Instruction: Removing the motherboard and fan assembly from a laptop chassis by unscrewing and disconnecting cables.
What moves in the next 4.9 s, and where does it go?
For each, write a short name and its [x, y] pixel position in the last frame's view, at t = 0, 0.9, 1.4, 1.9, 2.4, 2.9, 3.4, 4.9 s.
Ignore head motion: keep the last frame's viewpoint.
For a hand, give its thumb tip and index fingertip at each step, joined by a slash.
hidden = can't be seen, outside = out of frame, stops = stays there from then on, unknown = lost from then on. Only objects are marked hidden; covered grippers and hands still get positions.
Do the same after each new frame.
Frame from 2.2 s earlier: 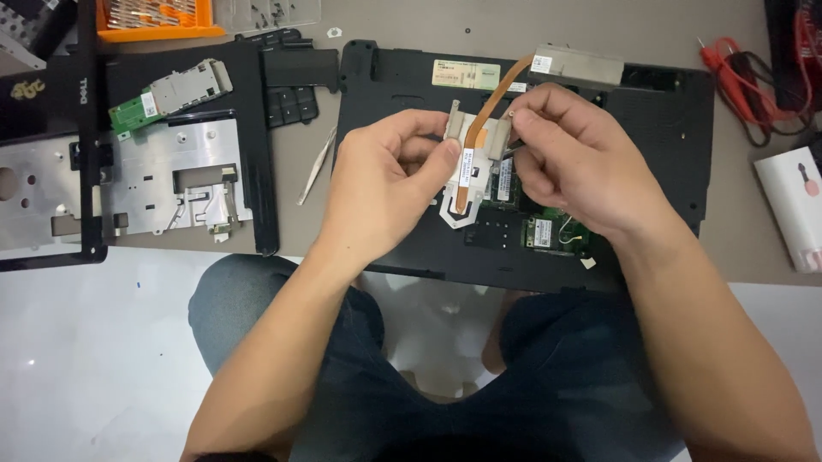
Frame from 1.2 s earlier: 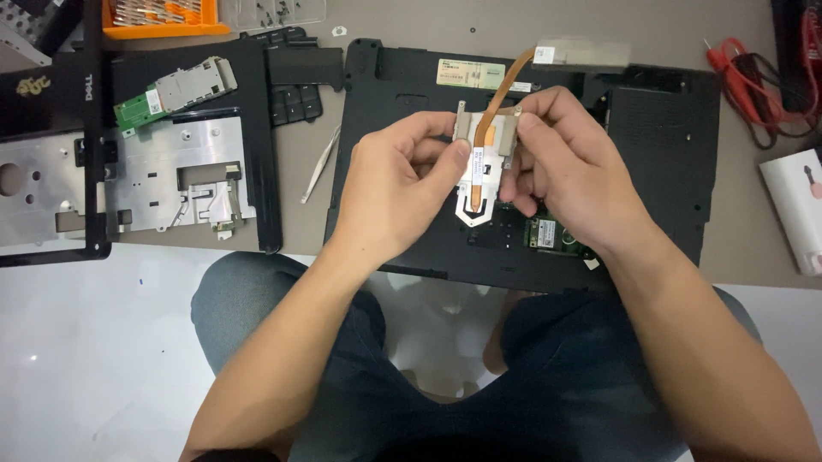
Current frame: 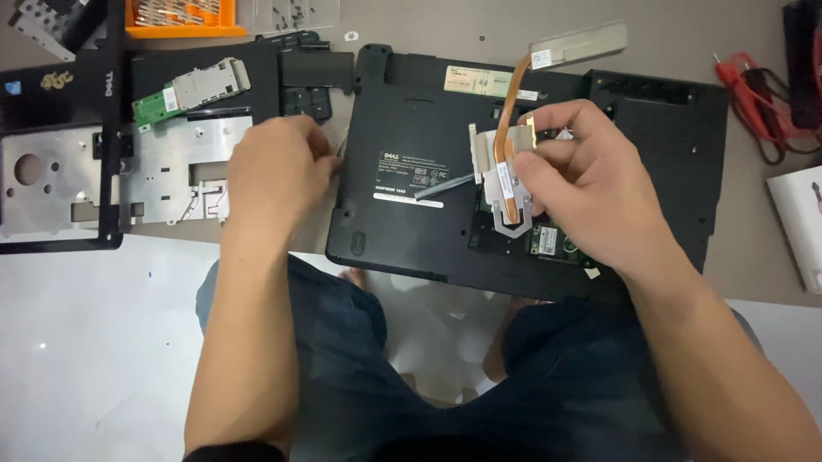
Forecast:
heatsink with copper heat pipe: [501, 149] [490, 165] [486, 167] [484, 167] [485, 169] [484, 170] [480, 172] [502, 163]
metal tweezers: [376, 164] [466, 155] [465, 157] [465, 158] [459, 156] [457, 157] [451, 155] [443, 121]
left hand: [323, 163]/[319, 158] [461, 171]/[479, 141] [461, 170]/[479, 144] [462, 167]/[477, 146] [459, 168]/[468, 143] [457, 170]/[465, 148] [454, 169]/[459, 154] [465, 168]/[460, 152]
right hand: [524, 163]/[528, 131] [515, 198]/[513, 148] [511, 198]/[509, 149] [511, 199]/[506, 150] [509, 200]/[510, 149] [509, 203]/[509, 150] [506, 203]/[507, 148] [530, 187]/[529, 137]

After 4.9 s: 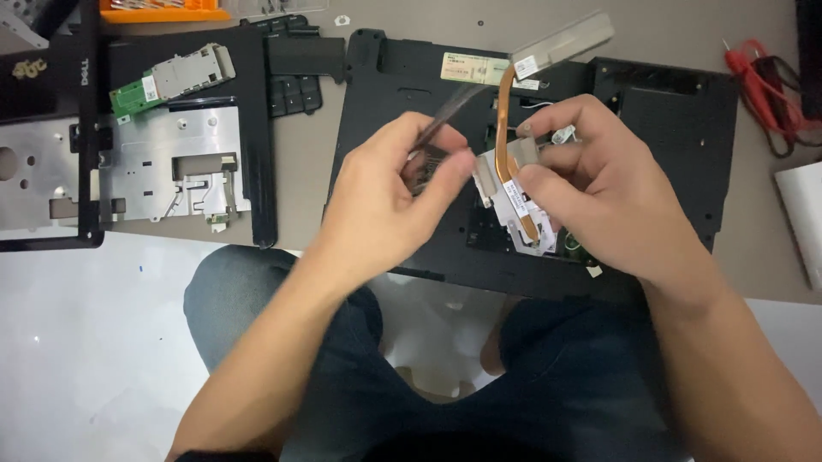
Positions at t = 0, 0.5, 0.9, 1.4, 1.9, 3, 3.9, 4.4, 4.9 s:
heatsink with copper heat pipe: [503, 162] [506, 164] [499, 163] [502, 165] [489, 151] [173, 112] [192, 78] stops
metal tweezers: [441, 118] [442, 125] [441, 126] [445, 124] [444, 127] [134, 102] [256, 109] [317, 113] [332, 98]
gray precision screwdriver: hidden [501, 254] [501, 254] [501, 254] [501, 254] [501, 254] [525, 191] [762, 143] [758, 142]
left hand: [464, 168]/[458, 150] [460, 164]/[471, 166] [458, 163]/[463, 168] [462, 178]/[468, 167] [472, 164]/[447, 189] [156, 116]/[159, 131] [172, 99]/[180, 139] [317, 130]/[296, 133] [320, 116]/[306, 121]
right hand: [532, 187]/[532, 135] [534, 191]/[533, 134] [524, 189]/[530, 134] [527, 189]/[529, 134] [524, 179]/[518, 125] [558, 138]/[552, 101] [511, 172]/[544, 196] [784, 106]/[767, 125] [754, 139]/[772, 138]

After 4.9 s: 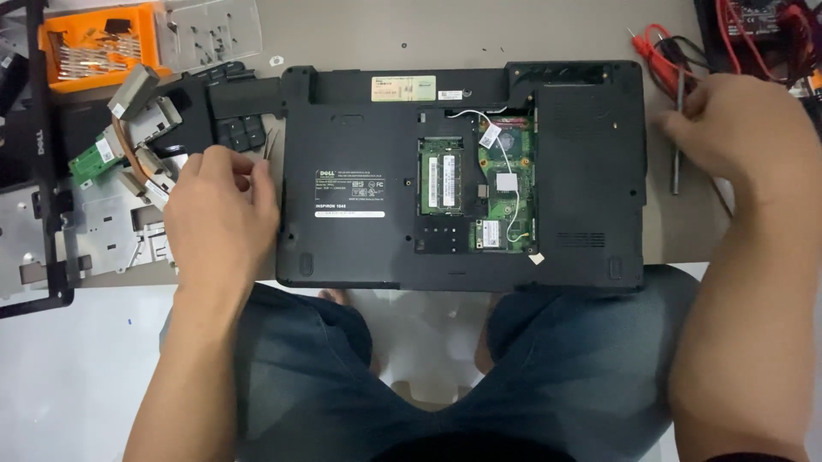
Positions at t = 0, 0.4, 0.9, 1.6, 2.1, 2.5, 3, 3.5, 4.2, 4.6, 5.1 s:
metal tweezers: [270, 149] [260, 141] [266, 152] [252, 160] stops
gray precision screwdriver: [678, 131] [653, 140] [613, 145] [369, 179] [255, 156] [250, 182] stops
black Dell laptop chassis: [462, 175] [462, 175] [462, 175] [462, 175] [462, 175] [464, 165] [477, 166] [475, 164] [470, 163] [472, 159] [481, 169]
left hand: [258, 168]/[245, 174] [280, 171]/[269, 180] [264, 174]/[253, 176] [375, 248]/[370, 234] [265, 188]/[259, 189] [332, 167]/[280, 164] [350, 168]/[293, 157] [340, 166]/[296, 165] [428, 295]/[403, 196] [419, 291]/[413, 200] [401, 257]/[420, 205]
right hand: [682, 127]/[699, 123] [669, 137]/[678, 129] [617, 103]/[632, 93] [378, 198]/[397, 202] [568, 145]/[669, 52] [541, 144]/[654, 53] [556, 135]/[657, 77] [554, 140]/[673, 48] [552, 132]/[677, 40] [631, 79]/[705, 53] [742, 87]/[717, 96]

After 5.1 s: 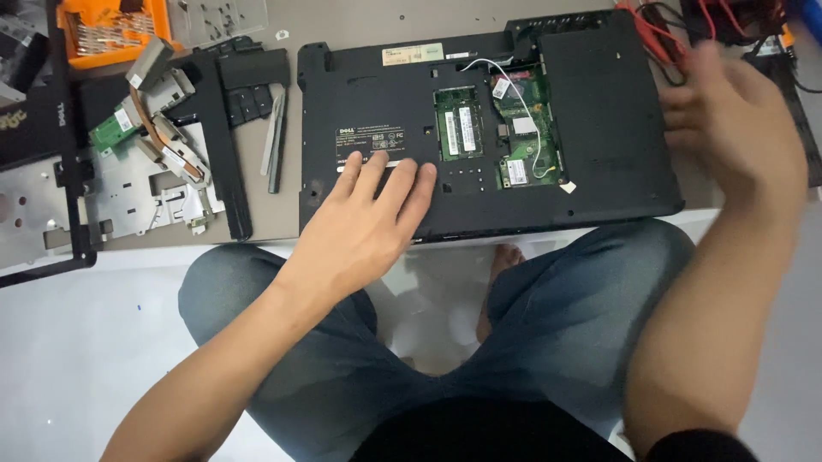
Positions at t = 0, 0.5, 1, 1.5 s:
black Dell laptop chassis: [480, 128] [493, 130] [493, 143] [505, 127]
left hand: [409, 216]/[426, 163] [414, 219]/[459, 173] [457, 243]/[471, 180] [493, 50]/[446, 18]
right hand: [709, 55]/[690, 72] [542, 250]/[522, 237] [526, 246]/[513, 238] [544, 230]/[531, 214]

